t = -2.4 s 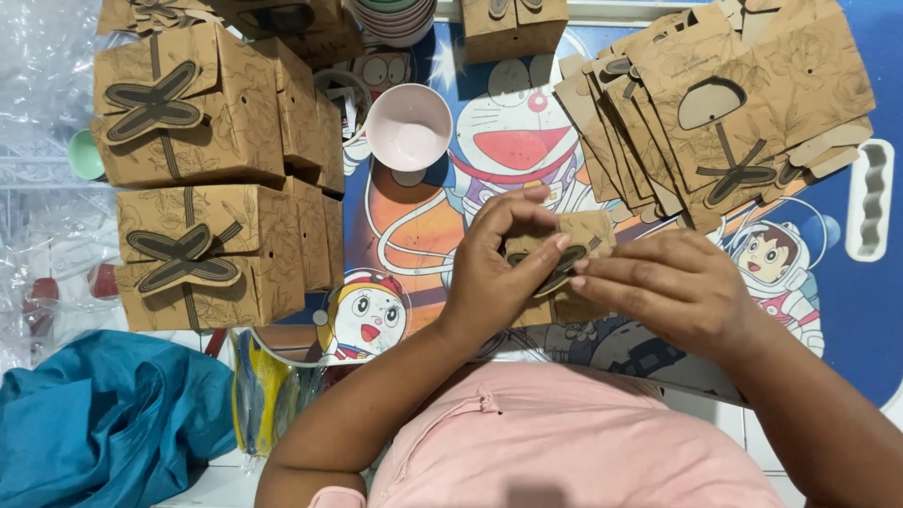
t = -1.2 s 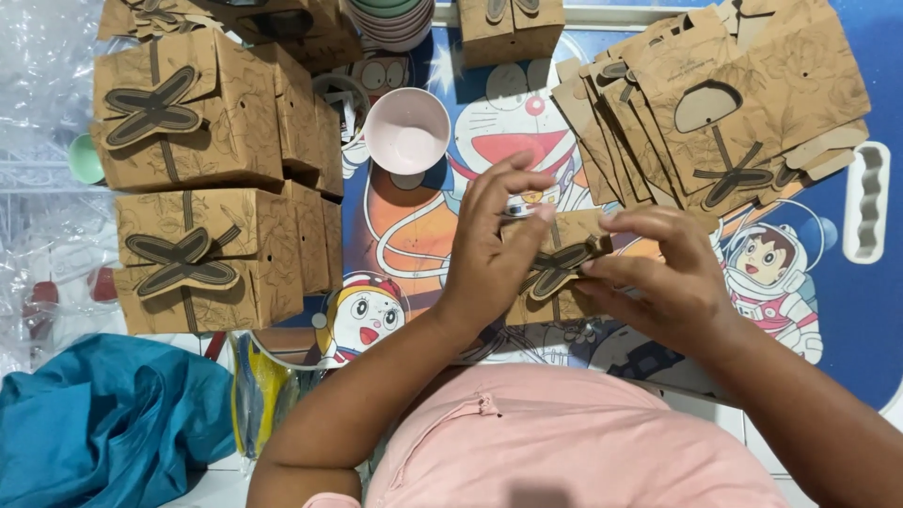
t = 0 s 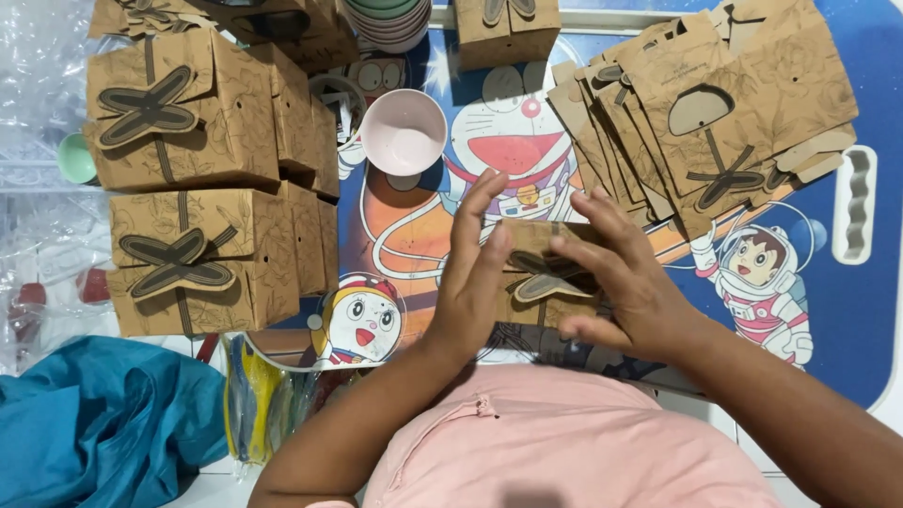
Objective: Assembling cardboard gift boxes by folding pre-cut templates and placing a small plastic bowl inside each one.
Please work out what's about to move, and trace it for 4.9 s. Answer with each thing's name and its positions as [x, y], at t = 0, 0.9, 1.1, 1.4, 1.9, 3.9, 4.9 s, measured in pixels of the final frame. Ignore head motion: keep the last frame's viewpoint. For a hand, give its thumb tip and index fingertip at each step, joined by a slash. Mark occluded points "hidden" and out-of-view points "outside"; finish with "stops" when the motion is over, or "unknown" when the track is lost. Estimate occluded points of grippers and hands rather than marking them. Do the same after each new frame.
brown cardboard gift box with bow: [547, 272] [537, 274] [543, 266] [550, 155] hidden outside outside
brown cardboard gift box template: [736, 110] [736, 110] [736, 110] [736, 110] [736, 110] [583, 152] [506, 232]
left hand: [501, 227]/[508, 173] [497, 251]/[491, 176] [469, 266]/[465, 195] [465, 285]/[466, 232] [483, 291]/[483, 241] [479, 243]/[433, 160] [529, 305]/[485, 205]
right hand: [559, 332]/[549, 240] [533, 337]/[519, 265] [556, 323]/[538, 246] [581, 221]/[551, 109] unknown

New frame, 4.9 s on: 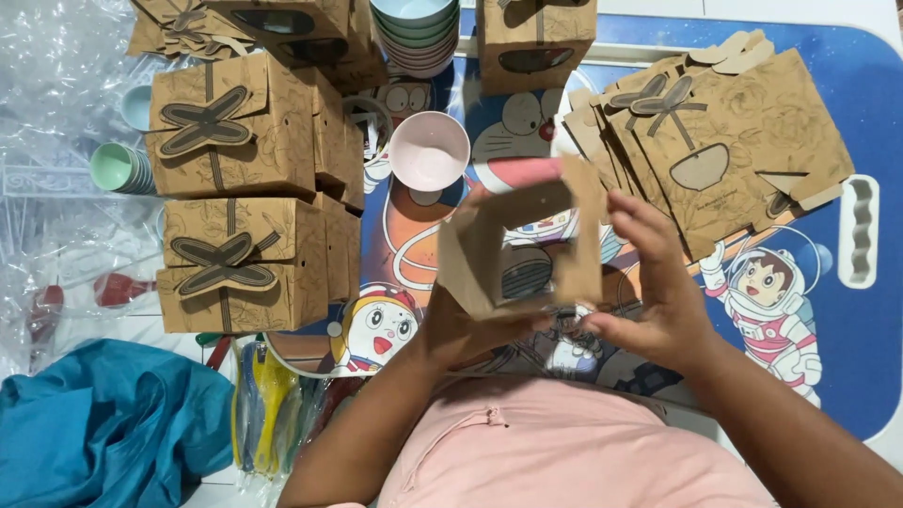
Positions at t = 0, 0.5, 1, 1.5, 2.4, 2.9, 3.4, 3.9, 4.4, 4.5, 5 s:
brown cardboard gift box template: [525, 247] [562, 285] [563, 268] [568, 289] [566, 290] [572, 295] [580, 278] [587, 281] stops
left hand: [542, 318]/[501, 223] [558, 347]/[501, 226] [547, 335]/[490, 218] [552, 349]/[533, 277] [563, 352]/[524, 235] [565, 357]/[546, 256] [561, 346]/[555, 273] [548, 341]/[566, 332] [547, 336]/[577, 332] [547, 336]/[576, 332] [560, 341]/[582, 340]
right hand: [586, 319]/[615, 219] [592, 344]/[633, 198] [591, 336]/[621, 191] [609, 364]/[633, 264] [608, 380]/[587, 292] [613, 364]/[602, 276] [619, 349]/[616, 253] [619, 338]/[599, 258] [627, 330]/[596, 269] [626, 330]/[594, 267] [612, 293]/[594, 233]

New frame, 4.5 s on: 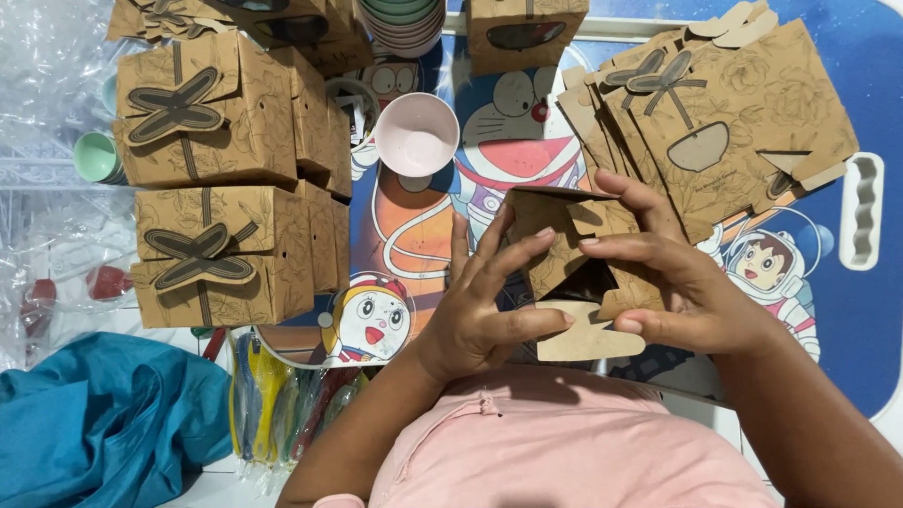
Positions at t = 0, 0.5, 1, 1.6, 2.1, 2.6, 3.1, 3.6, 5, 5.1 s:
brown cardboard gift box template: [583, 265] [582, 272] [588, 275] [588, 273] [584, 268] [574, 282] [584, 306] [580, 299] [572, 244] [578, 253]
left hand: [539, 327]/[569, 322] [552, 331]/[575, 330] [564, 332]/[583, 337] [560, 333]/[587, 331] [545, 330]/[570, 311] [561, 336]/[555, 262] [569, 350]/[542, 277] [566, 364]/[530, 257] [572, 326]/[499, 230] [581, 341]/[512, 237]
right hand: [620, 320]/[586, 256] [606, 282]/[587, 220] [625, 249]/[610, 210] [613, 278]/[598, 213] [609, 300]/[593, 211] [615, 293]/[578, 261] [612, 294]/[589, 266] [665, 263]/[670, 208] [645, 240]/[643, 182] [625, 258]/[622, 207]

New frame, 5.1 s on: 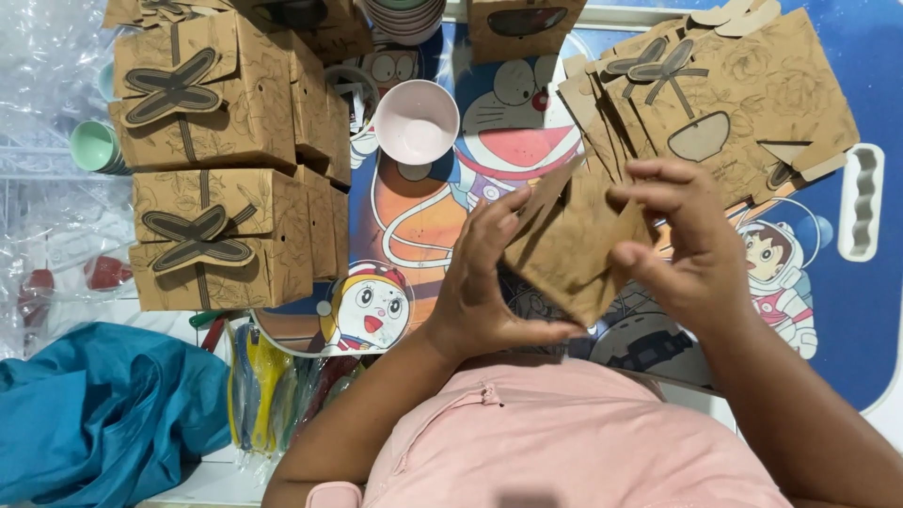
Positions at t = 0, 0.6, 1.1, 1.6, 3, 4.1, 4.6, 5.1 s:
brown cardboard gift box template: [576, 243] [577, 253] [573, 253] [570, 254] [569, 251] [569, 253] [572, 247] [573, 269]
left hand: [579, 331]/[510, 224] [579, 323]/[536, 260] [579, 323]/[556, 259] [576, 325]/[554, 263] [573, 317]/[553, 267] [577, 319]/[553, 278] [572, 322]/[534, 256] [571, 350]/[529, 241]
right hand: [623, 247]/[620, 197] [607, 271]/[637, 266] [625, 263]/[646, 257] [628, 256]/[655, 250] [606, 263]/[628, 261] [611, 271]/[628, 268] [634, 245]/[620, 193] [616, 255]/[625, 184]

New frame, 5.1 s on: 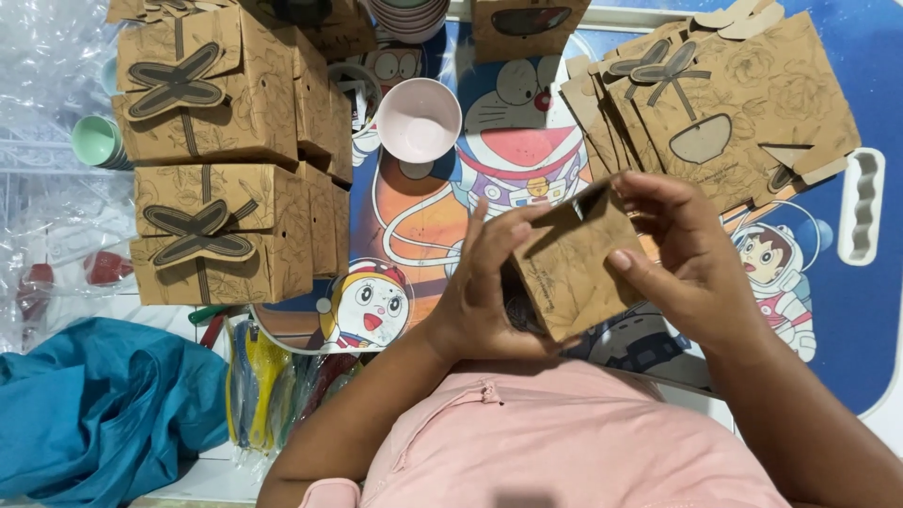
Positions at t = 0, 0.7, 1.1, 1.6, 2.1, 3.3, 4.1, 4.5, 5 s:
brown cardboard gift box template: [576, 268] [594, 303] [595, 302] [597, 303] [598, 302] [594, 294] [577, 273] [566, 261] [530, 244]
left hand: [572, 349]/[532, 239] [567, 365]/[566, 286] [570, 371]/[558, 285] [571, 371]/[557, 284] [571, 362]/[560, 282] [572, 366]/[559, 262] [571, 347]/[555, 249] [565, 325]/[559, 259] [433, 218]/[498, 198]
right hand: [618, 254]/[628, 184] [627, 291]/[595, 285] [647, 284]/[617, 287] [629, 290]/[609, 283] [627, 308]/[622, 289] [621, 267]/[598, 229] [613, 343]/[601, 216] [599, 321]/[567, 246] [620, 353]/[609, 206]

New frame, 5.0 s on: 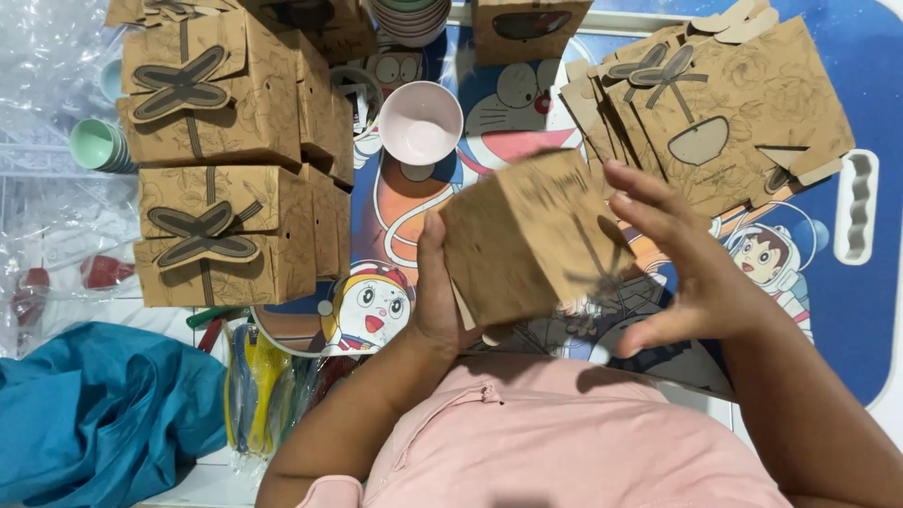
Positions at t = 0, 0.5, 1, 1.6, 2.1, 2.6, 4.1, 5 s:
brown cardboard gift box template: [533, 243] [557, 239] [550, 247] [538, 235] [539, 241] [547, 252] stops
small pink plastic bowl: [420, 123] [420, 123] [420, 123] [420, 123] [420, 123] [420, 123] [420, 123] [411, 107]
left hand: [436, 217]/[501, 197] [477, 248]/[472, 204] [520, 252]/[541, 229] [471, 262]/[469, 251] [507, 289]/[496, 201] [531, 342]/[520, 202] [533, 323]/[536, 195] [442, 190]/[445, 180]
right hand: [623, 351]/[612, 205] [620, 270]/[627, 152] [610, 257]/[582, 256] [631, 235]/[625, 226] [601, 290]/[601, 229] [584, 340]/[577, 199] [579, 332]/[566, 193] [574, 327]/[569, 192]

